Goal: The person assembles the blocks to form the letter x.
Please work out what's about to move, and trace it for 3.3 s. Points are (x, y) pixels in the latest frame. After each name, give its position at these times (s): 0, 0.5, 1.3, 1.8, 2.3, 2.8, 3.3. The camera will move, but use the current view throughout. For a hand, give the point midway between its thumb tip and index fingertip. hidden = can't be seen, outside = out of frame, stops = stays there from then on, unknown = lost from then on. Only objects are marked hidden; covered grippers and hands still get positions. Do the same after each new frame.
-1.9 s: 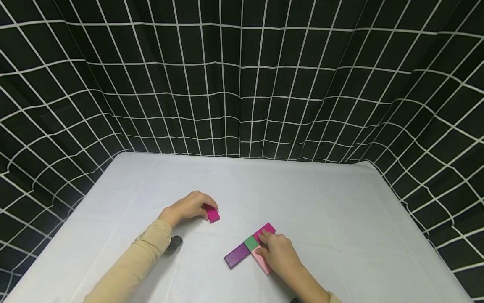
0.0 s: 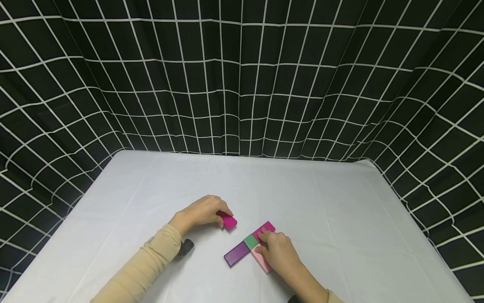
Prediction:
magenta rectangular block: (227, 220) (231, 223) (235, 226) (238, 227) (240, 229) stops
left hand: (232, 221) (235, 225) (240, 227) (243, 228) (245, 230) stops

